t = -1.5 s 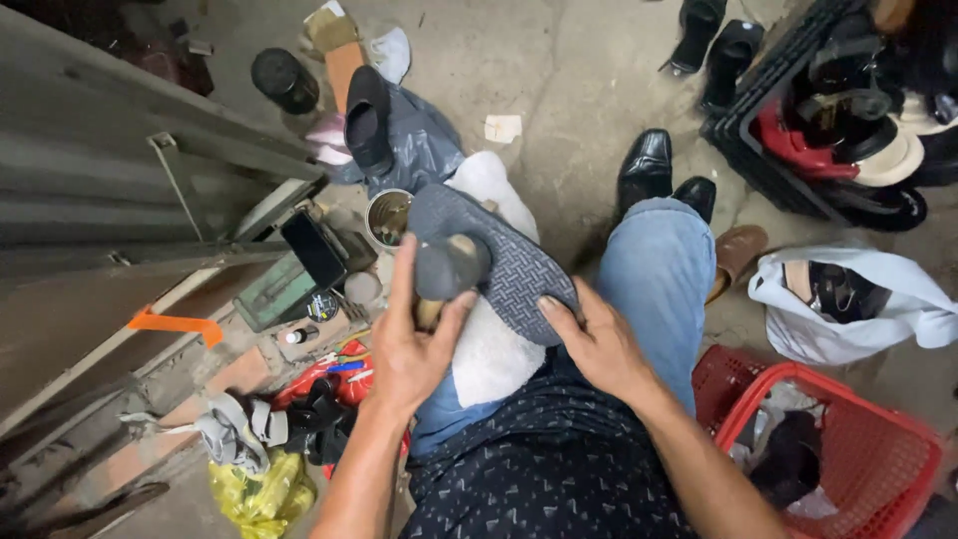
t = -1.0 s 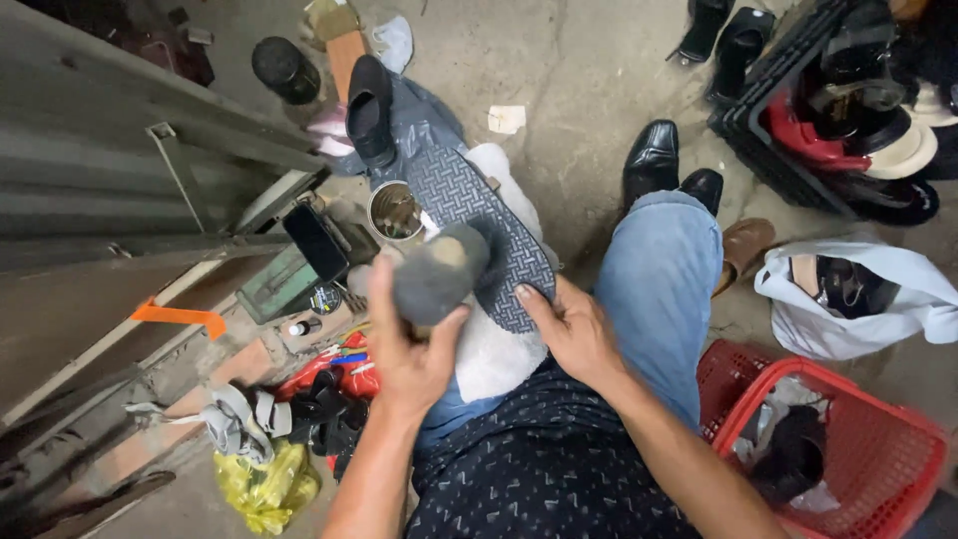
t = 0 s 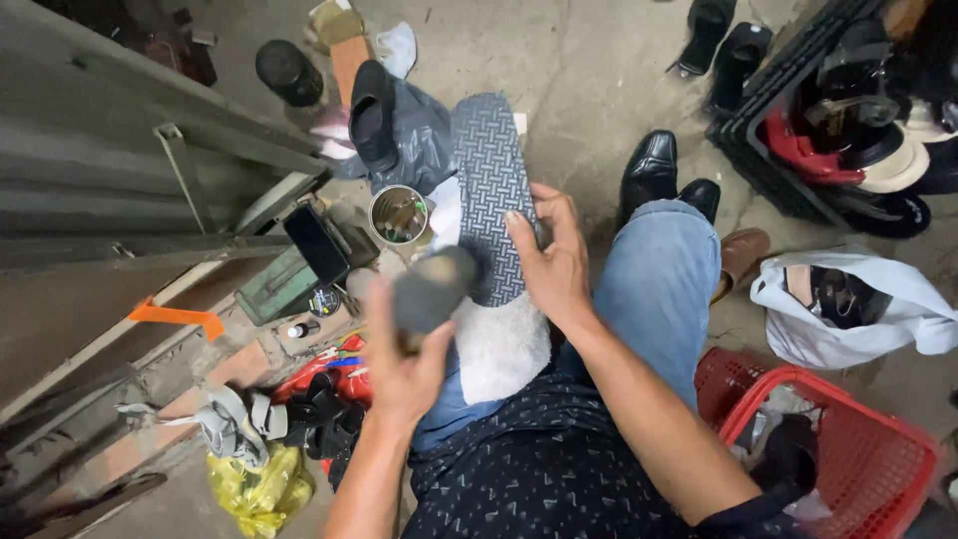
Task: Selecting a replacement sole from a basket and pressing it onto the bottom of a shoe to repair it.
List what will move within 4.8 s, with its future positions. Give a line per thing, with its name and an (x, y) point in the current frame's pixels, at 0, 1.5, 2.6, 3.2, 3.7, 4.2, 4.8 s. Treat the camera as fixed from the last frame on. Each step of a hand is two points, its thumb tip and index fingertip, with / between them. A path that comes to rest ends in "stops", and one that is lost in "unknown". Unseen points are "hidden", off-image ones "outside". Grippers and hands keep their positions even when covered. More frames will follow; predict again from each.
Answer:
rubber mallet with wooden handle: (431, 290) (442, 282) (465, 284) (451, 268) (428, 251) (453, 272) (428, 261)
sandal with black treaded sole: (491, 199) (515, 203) (513, 275) (494, 227) (490, 197) (494, 203) (495, 176)
left hand: (447, 322)/(378, 275) (461, 311)/(410, 260) (480, 319)/(433, 265) (469, 300)/(414, 246) (447, 275)/(372, 225) (472, 306)/(418, 250) (452, 290)/(393, 234)
right hand: (510, 216)/(529, 220) (528, 182)/(565, 151) (566, 308)/(563, 286) (518, 295)/(535, 296) (504, 274)/(517, 284) (540, 242)/(564, 244) (474, 141)/(525, 123)

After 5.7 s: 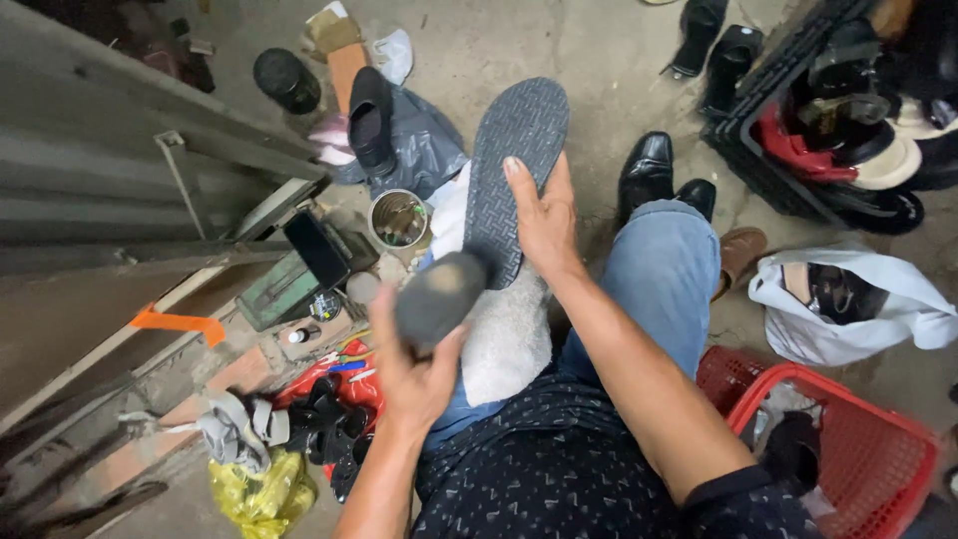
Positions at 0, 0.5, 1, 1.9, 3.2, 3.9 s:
rubber mallet with wooden handle: (437, 301) (458, 294) (458, 300) (442, 344) (534, 369) (591, 416)
sandal with black treaded sole: (506, 183) (513, 185) (527, 200) (505, 223) (565, 313) (615, 344)
left hand: (460, 327)/(382, 284) (479, 326)/(424, 276) (473, 333)/(422, 283) (452, 380)/(404, 320) (540, 402)/(503, 325) (606, 454)/(578, 368)
right hand: (501, 150)/(545, 131) (539, 154)/(551, 141) (542, 169)/(527, 170) (573, 178)/(517, 150) (621, 271)/(582, 255) (686, 322)/(661, 294)

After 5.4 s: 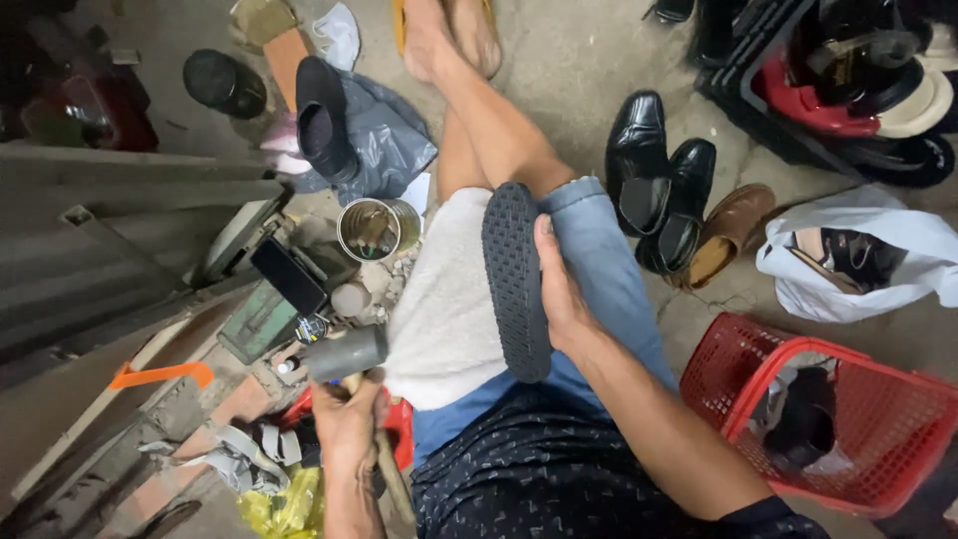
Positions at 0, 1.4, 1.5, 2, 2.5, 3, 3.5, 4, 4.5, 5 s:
rubber mallet with wooden handle: (347, 358) (484, 300) (476, 262) (445, 231) (453, 264) (515, 294) (425, 304) (402, 278) (401, 299) (384, 315)
sandal with black treaded sole: (516, 281) (500, 259) (512, 286) (501, 286) (515, 282) (574, 316) (493, 323) stops
left hand: (377, 378)/(345, 359) (504, 315)/(438, 266) (490, 264)/(424, 231) (452, 224)/(398, 204) (458, 290)/(391, 232) (536, 321)/(470, 254) (441, 321)/(381, 276) (410, 282)/(365, 263) (414, 307)/(367, 278) (398, 320)/(346, 297)
right hand: (547, 219)/(509, 227) (531, 190)/(515, 224) (534, 204)/(512, 220) (519, 240)/(497, 240) (523, 295)/(493, 209) (569, 316)/(562, 275) (499, 348)/(502, 290) (509, 373)/(515, 314) (524, 356)/(532, 306) (526, 350)/(533, 301)

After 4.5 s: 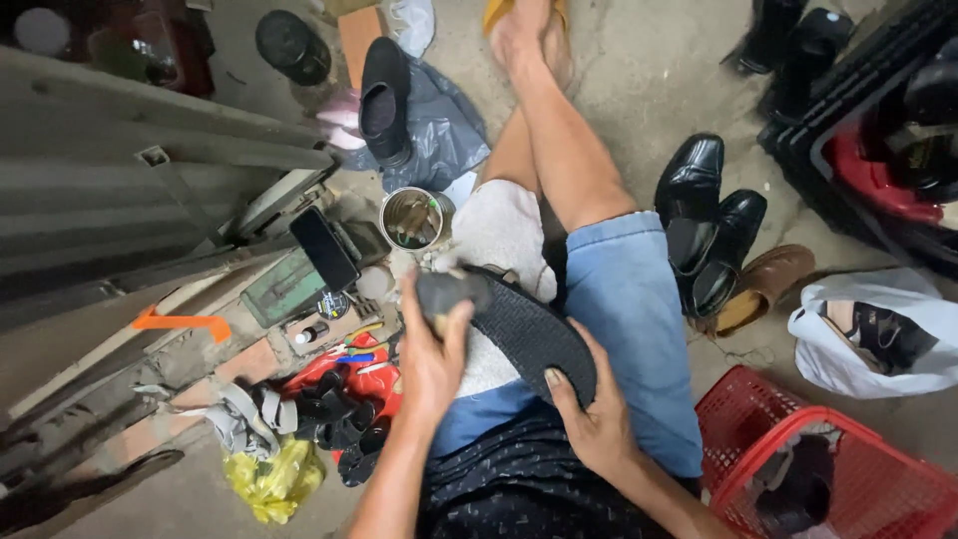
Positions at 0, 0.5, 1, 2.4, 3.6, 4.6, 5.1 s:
rubber mallet with wooden handle: (449, 295) (428, 307) (409, 291) (426, 298) (439, 335) (522, 378) (457, 332)
sandal with black treaded sole: (530, 335) (526, 333) (509, 334) (499, 354) (513, 311) (569, 363) (543, 353)
left hand: (463, 305)/(417, 267) (444, 315)/(391, 282) (417, 297)/(374, 273) (442, 295)/(392, 266) (459, 369)/(376, 300) (537, 411)/(497, 323) (480, 358)/(434, 294)
right hand: (557, 374)/(571, 325) (561, 368)/(574, 321) (539, 380)/(553, 329) (471, 315)/(483, 261) (501, 330)/(505, 276) (562, 397)/(554, 350) (558, 390)/(552, 348)

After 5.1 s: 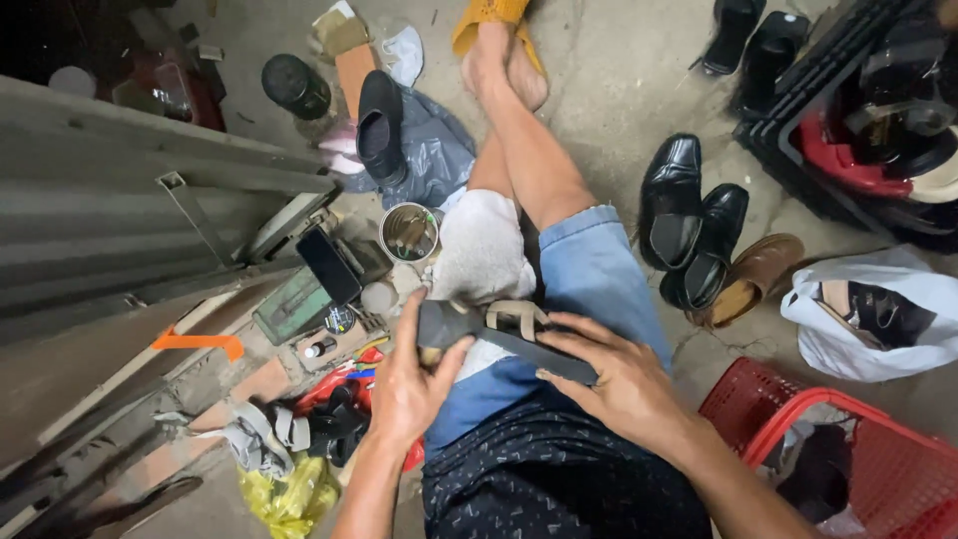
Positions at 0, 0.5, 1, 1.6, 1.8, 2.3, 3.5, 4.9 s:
rubber mallet with wooden handle: (446, 326) (446, 333) (452, 337) (376, 321) (377, 319) (408, 317) (416, 329) (377, 376)
sandal with black treaded sole: (530, 343) (535, 345) (548, 338) (509, 320) (502, 314) (539, 303) (528, 303) (445, 348)
left hand: (469, 349)/(424, 292) (466, 349)/(421, 298) (482, 356)/(432, 299) (407, 331)/(345, 289) (403, 324)/(343, 288) (425, 322)/(373, 285) (420, 337)/(379, 304) (412, 411)/(316, 342)
right hand: (545, 375)/(538, 338) (565, 379)/(551, 339) (581, 365)/(566, 329) (551, 353)/(539, 315) (550, 345)/(535, 307) (466, 319)/(461, 302) (472, 323)/(454, 314) (409, 355)/(403, 328)

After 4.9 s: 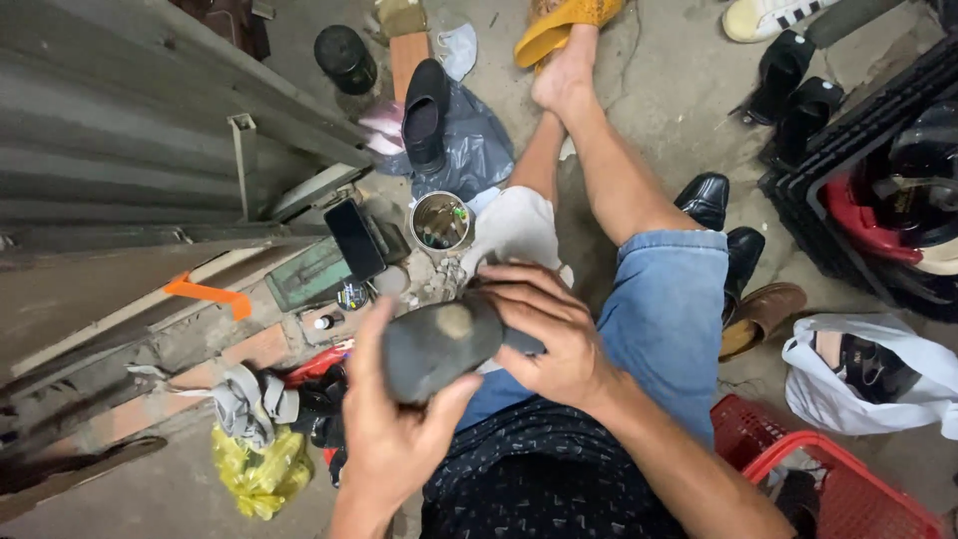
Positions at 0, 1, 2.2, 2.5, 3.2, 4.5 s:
rubber mallet with wooden handle: (440, 344) (500, 322) (474, 296) (463, 296) (449, 343) (526, 309)
sandal with black treaded sole: (513, 326) (575, 314) (594, 313) (588, 308) (520, 318) (576, 301)
left hand: (470, 384)/(384, 302) (522, 349)/(476, 288) (494, 304)/(448, 262) (483, 305)/(432, 261) (479, 380)/(389, 300) (551, 339)/(505, 268)
right hand: (476, 328)/(474, 301) (612, 343)/(600, 321) (520, 305)/(520, 296) (510, 310)/(510, 294) (504, 330)/(494, 298) (583, 330)/(574, 291)

